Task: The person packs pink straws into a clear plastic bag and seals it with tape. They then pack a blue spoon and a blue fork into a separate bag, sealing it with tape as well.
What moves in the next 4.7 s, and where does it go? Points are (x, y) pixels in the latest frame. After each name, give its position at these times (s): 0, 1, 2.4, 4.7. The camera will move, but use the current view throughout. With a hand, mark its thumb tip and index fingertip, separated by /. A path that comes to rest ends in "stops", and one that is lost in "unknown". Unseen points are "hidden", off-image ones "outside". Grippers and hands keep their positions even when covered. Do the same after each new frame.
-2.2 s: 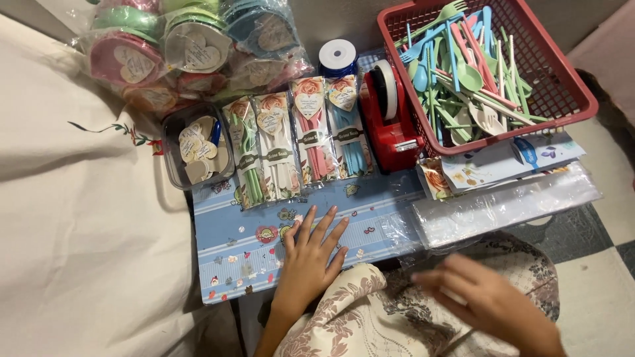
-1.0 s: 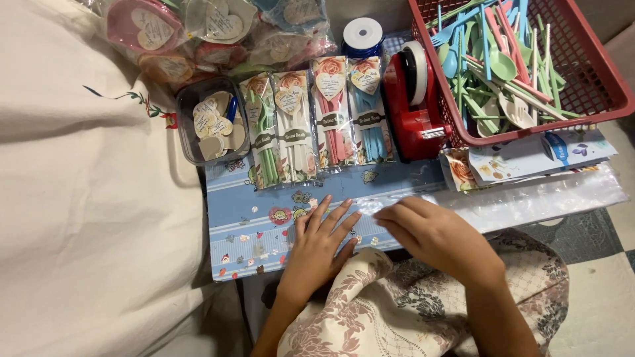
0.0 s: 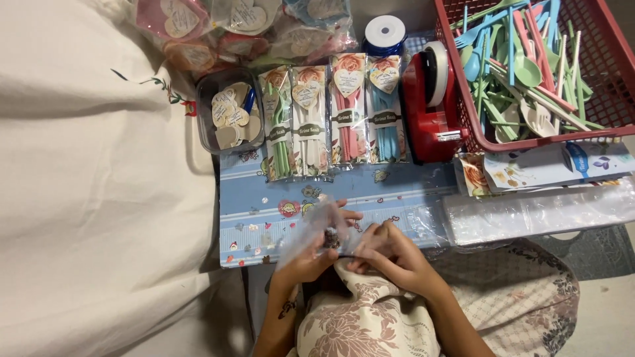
clear plastic bag: (316, 236) (338, 232) (337, 238) (317, 218)
floral card with blue label: (559, 164) (559, 164) (583, 161) (481, 288)
left hand: (336, 250)/(353, 214) (351, 239)/(360, 237) (362, 241)/(369, 240) (334, 212)/(338, 218)
right hand: (362, 254)/(364, 249) (440, 276)/(428, 264) (536, 200)/(544, 182) (595, 343)/(583, 347)

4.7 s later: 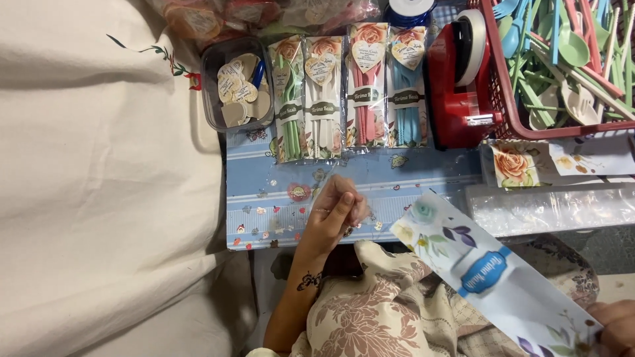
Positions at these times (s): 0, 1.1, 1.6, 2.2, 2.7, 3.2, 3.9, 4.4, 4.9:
clear plastic bag: (332, 203) (341, 207) (355, 212) (361, 222) (336, 235) (366, 220) (364, 227) (377, 236) (360, 206)
floral card with blue label: (496, 280) (452, 259) (416, 234) (370, 223) (334, 234) (359, 216) (353, 222) (360, 231) (344, 205)
left hand: (351, 197)/(355, 204) (372, 213)/(372, 210) (384, 233)/(384, 230) (385, 243)/(390, 229) (393, 255)/(402, 253) (343, 198)/(365, 182) (354, 224)/(382, 194) (365, 236)/(374, 216) (350, 203)/(353, 182)
right hand: (621, 346)/(606, 348) (479, 323)/(528, 292) (446, 288)/(474, 248) (445, 293)/(442, 228) (415, 247)/(408, 224) (430, 263)/(422, 246) (431, 257)/(434, 250) (460, 264)/(468, 261) (533, 80)/(532, 56)

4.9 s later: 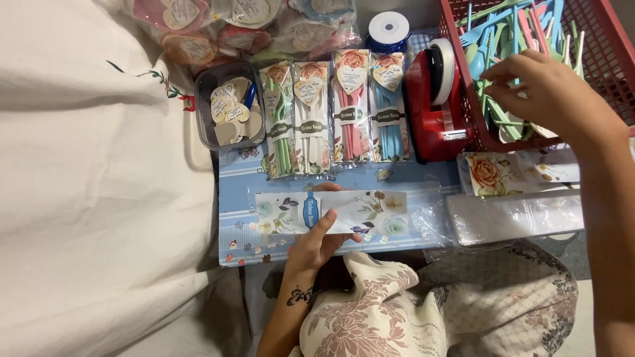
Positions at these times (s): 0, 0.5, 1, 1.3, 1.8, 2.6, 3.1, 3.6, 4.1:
clear plastic bag: (347, 213) (348, 213) (348, 212) (344, 211) (342, 213) (359, 226) (358, 231) (356, 231) (348, 223)
floral card with blue label: (331, 212) (332, 213) (332, 212) (328, 211) (327, 212) (345, 224) (342, 229) (339, 230) (333, 222)
blue plastic spoon: (480, 53) (487, 52) (564, 121) (532, 230) (509, 225) (421, 244) (385, 239) (376, 236) (344, 227)
left hand: (337, 211)/(339, 191) (336, 211)/(339, 191) (338, 210)/(339, 190) (331, 208)/(332, 189) (336, 211)/(334, 191) (368, 236)/(360, 210) (365, 244)/(364, 219) (363, 247)/(363, 222) (338, 237)/(342, 206)
right hand: (493, 97)/(491, 77) (483, 77)/(483, 40) (605, 157)/(611, 137) (574, 257)/(579, 224) (549, 254)/(552, 226) (456, 252)/(465, 232) (439, 251)/(441, 243) (430, 247)/(443, 246) (435, 263)/(431, 240)

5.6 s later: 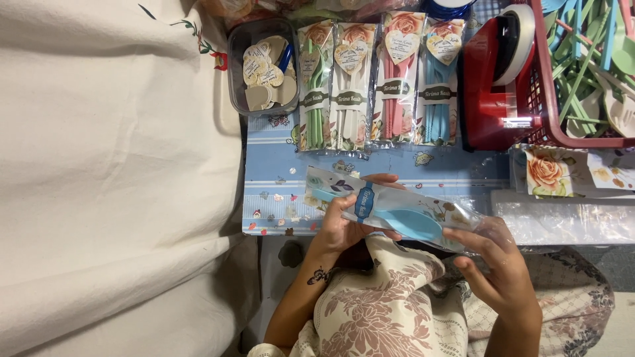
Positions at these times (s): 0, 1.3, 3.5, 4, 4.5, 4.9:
clear plastic bag: (407, 211) (417, 218) (433, 194) (475, 193) (452, 151) (452, 157)
floral card with blue label: (389, 207) (398, 211) (422, 184) (462, 178) (440, 142) (442, 149)
blue plastic spoon: (382, 213) (384, 210) (419, 182) (451, 169) (431, 139) (431, 143)
left hand: (358, 196)/(395, 180) (370, 190)/(404, 178) (406, 153)/(416, 180) (453, 145)/(473, 181) (416, 120)/(439, 121) (413, 126)/(439, 130)
right hand: (457, 262)/(452, 234) (503, 284)/(496, 275) unknown

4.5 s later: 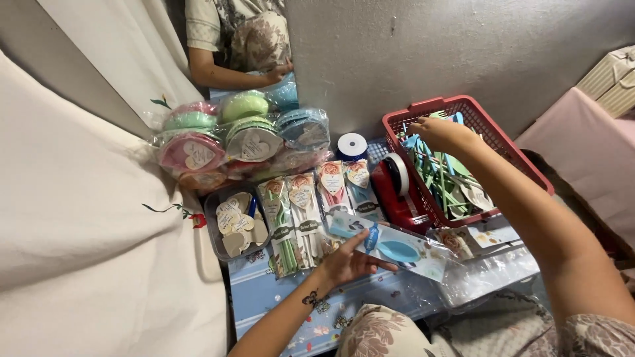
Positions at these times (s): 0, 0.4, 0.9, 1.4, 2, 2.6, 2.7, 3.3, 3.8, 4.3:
clear plastic bag: (397, 250) (398, 253) (403, 241) (404, 248) (402, 244) (418, 256) (417, 256) (416, 260) (420, 255) (414, 246)
floral card with blue label: (387, 246) (389, 249) (390, 238) (391, 242) (390, 240) (405, 250) (405, 250) (405, 256) (408, 252) (404, 244)
blue plastic spoon: (380, 245) (380, 247) (382, 237) (382, 242) (381, 241) (399, 255) (399, 255) (400, 261) (404, 257) (400, 248)
blue plastic fork: (417, 140) (413, 136) (499, 186) (537, 275) (517, 272) (447, 270) (444, 268) (434, 264) (440, 262) (435, 249)
left hand: (366, 236)/(380, 230) (364, 237)/(382, 235) (373, 228)/(374, 242) (370, 233)/(378, 250) (370, 234)/(379, 247) (396, 257)/(390, 285) (396, 257)/(392, 285) (397, 264)/(398, 287) (386, 240)/(407, 276) (378, 242)/(367, 258)
right hand: (429, 135)/(418, 135) (411, 138)/(403, 127) (526, 185)/(519, 172) (579, 251)/(573, 239) (562, 270)/(550, 259) (488, 282)/(489, 271) (483, 281)/(487, 272) (483, 275)/(479, 266) (484, 269)/(490, 258) (487, 263)/(488, 248)

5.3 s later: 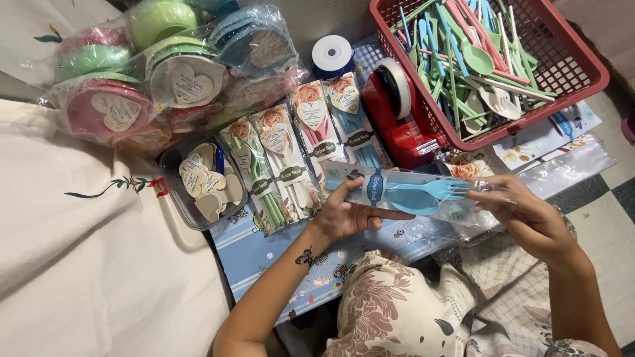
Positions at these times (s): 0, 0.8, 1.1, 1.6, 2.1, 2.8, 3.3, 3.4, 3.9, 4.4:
clear plastic bag: (412, 196) (407, 199) (410, 200) (411, 201) (420, 204) (424, 211) (421, 210) stops
floral card with blue label: (397, 192) (393, 194) (395, 193) (396, 196) (402, 198) (404, 204) stops
blue plastic fork: (414, 187) (386, 196) (390, 195) (391, 196) (390, 196) (396, 203) (394, 203) stops
pair of blue chopsticks: (452, 42) (452, 42) (452, 42) (452, 42) (452, 42) (452, 42) (443, 36) (444, 30) (506, 18) (510, 53)
left hand: (363, 180)/(401, 185) (354, 175)/(370, 236) (363, 178)/(379, 198) (363, 179)/(376, 200) (361, 178)/(374, 196) (364, 180)/(379, 204) stops
right hand: (496, 211)/(473, 194) (476, 226)/(442, 217) (477, 227)/(445, 211) (483, 235)/(459, 223) (558, 184)/(535, 181) (455, 61)/(445, 51) (464, 63)/(449, 60) (450, 60)/(439, 44) (553, 0)/outside (549, 28)/(543, 12)

